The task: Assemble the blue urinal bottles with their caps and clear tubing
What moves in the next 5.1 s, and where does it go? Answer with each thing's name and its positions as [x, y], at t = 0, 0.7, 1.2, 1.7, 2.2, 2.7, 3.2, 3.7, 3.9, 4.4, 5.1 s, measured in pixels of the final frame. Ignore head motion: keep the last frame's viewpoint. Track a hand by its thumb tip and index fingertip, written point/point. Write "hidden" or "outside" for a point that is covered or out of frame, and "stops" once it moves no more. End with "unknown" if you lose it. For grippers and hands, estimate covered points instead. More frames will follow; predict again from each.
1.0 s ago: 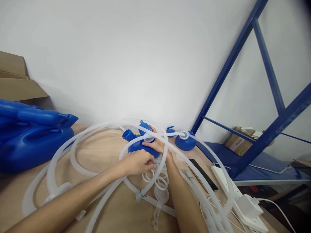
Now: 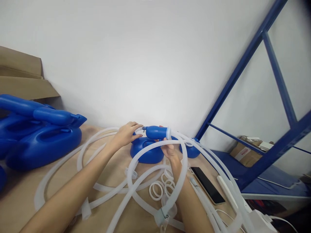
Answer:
blue urinal receiver cup: [155, 133] [154, 132] [153, 134] [155, 132] [155, 135] [153, 132] [144, 133] [142, 134] [143, 135] [142, 131] [133, 126]
translucent cap with strap: [169, 133] [166, 136] [165, 138] [167, 134] [168, 134] [166, 131] [155, 131] [153, 132] [153, 133] [158, 132] hidden
white plastic ring: hidden hidden hidden hidden hidden hidden hidden hidden hidden [153, 131] [145, 123]
left hand: [141, 134]/[142, 128] [142, 128]/[141, 130] unknown
right hand: [161, 137]/[159, 127] [157, 140]/[158, 126] [154, 145]/[158, 127] [159, 136]/[161, 126] [159, 137]/[159, 129] [158, 132]/[160, 124] [147, 140]/[152, 123] [147, 138]/[151, 122] [151, 130]/[149, 124] [162, 128]/[156, 125] [142, 138]/[139, 134]

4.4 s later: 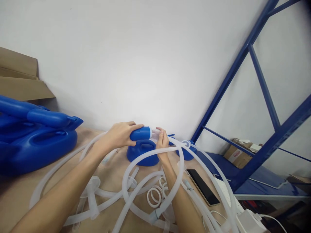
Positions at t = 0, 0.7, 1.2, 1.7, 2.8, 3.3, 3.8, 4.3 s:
blue urinal bottle: [143, 154] [143, 154] [143, 154] [143, 154] [143, 154] [143, 154] [143, 154] [134, 155]
blue urinal receiver cup: [139, 134] [131, 129] [129, 134] [126, 138] [121, 140] [112, 149] [116, 115] [134, 129]
translucent cap with strap: [155, 135] hidden hidden [149, 164] [149, 164] hidden hidden hidden
white plastic ring: [151, 133] [143, 126] [141, 133] [140, 139] [143, 148] [162, 181] hidden hidden
left hand: [136, 141]/[144, 127] [135, 138]/[133, 127] [131, 141]/[131, 130] [126, 148]/[132, 136] [117, 150]/[127, 137] [119, 160]/[124, 146] [128, 121]/[122, 116] [142, 133]/[135, 123]
right hand: [160, 131]/[153, 127] [140, 141]/[137, 137] [142, 139]/[141, 132] [136, 144]/[138, 145] [142, 146]/[148, 152] [160, 187]/[165, 187] [152, 165]/[154, 150] [136, 152]/[143, 140]

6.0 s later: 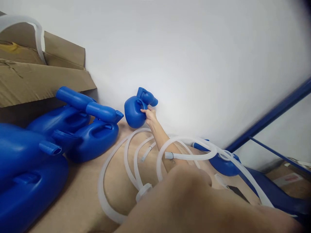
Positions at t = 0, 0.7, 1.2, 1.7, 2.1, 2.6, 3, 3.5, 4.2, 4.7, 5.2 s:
blue urinal bottle: [135, 112] [122, 122] stops
blue urinal receiver cup: [148, 98] [115, 104] [111, 101] stops
clear corrugated tube: [248, 175] [248, 175] outside outside outside [303, 220] [259, 207] [267, 201] [252, 201] [253, 204] [252, 205]
right hand: [139, 109]/[142, 105] [125, 125]/[127, 119] [203, 204]/[194, 186] outside/[272, 226] [307, 217]/[291, 210] [256, 179]/[248, 175] [227, 166]/[231, 153] [220, 157]/[216, 149] [217, 156]/[214, 148] [218, 158]/[214, 151] [215, 157]/[212, 152]

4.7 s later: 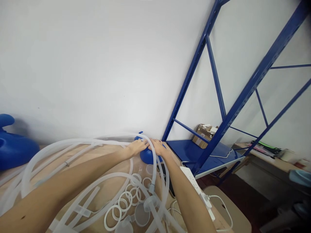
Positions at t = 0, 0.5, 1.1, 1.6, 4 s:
left hand: [141, 145]/[150, 143] [144, 144]/[151, 143] [146, 150]/[149, 145] [146, 149]/[146, 143] unknown
right hand: [149, 146]/[147, 141] [147, 146]/[146, 142] [147, 146]/[147, 142] [148, 147]/[147, 142] [144, 151]/[147, 145]

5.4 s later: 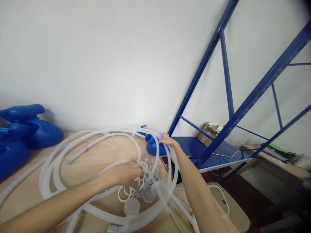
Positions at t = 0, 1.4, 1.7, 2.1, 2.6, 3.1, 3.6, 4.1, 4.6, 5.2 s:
blue urinal receiver cup: [142, 132] [125, 131] [122, 136] [128, 144] [125, 144] [125, 146] [126, 142] [125, 142] [149, 141] [145, 148]
clear corrugated tube: [176, 165] [168, 146] [151, 167] [158, 163] [162, 167] stops
translucent cap with strap: hidden [100, 136] [97, 136] hidden hidden hidden [105, 141] [98, 141] [127, 185] [118, 195]
white plastic ring: hidden hidden hidden hidden hidden hidden hidden [102, 141] [129, 138] [124, 151]
left hand: [142, 190]/[139, 184] [111, 136]/[116, 129] [110, 133]/[109, 131] [115, 139]/[118, 129] [104, 135]/[111, 135] [105, 134]/[113, 136] [105, 131]/[110, 142] [99, 130]/[105, 136] [140, 177]/[139, 162] [126, 158]/[124, 161]
right hand: [155, 142]/[156, 137] [155, 118]/[153, 111] [134, 146]/[134, 127] [122, 149]/[124, 133] [112, 155]/[123, 136] [115, 156]/[123, 137] [115, 150]/[129, 135] [117, 149]/[129, 133] [142, 150]/[152, 138] [139, 159]/[142, 141]

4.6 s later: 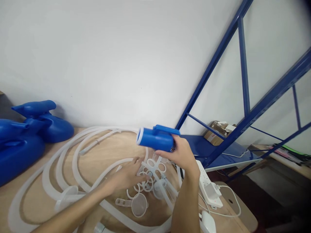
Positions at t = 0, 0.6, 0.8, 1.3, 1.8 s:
blue urinal receiver cup: [157, 139] [152, 146] [152, 154] [157, 137] [127, 142]
translucent cap with strap: [137, 181] [132, 192] stops
white plastic ring: [140, 136] [136, 148] [132, 160] [140, 169] hidden
left hand: [151, 174]/[148, 160] [139, 156]/[136, 159] [134, 169]/[124, 169] [143, 174]/[142, 173] [121, 138]/[121, 132]
right hand: [154, 148]/[162, 136] [150, 157]/[153, 139] [153, 163]/[150, 144] [160, 146]/[161, 129] [142, 154]/[140, 130]

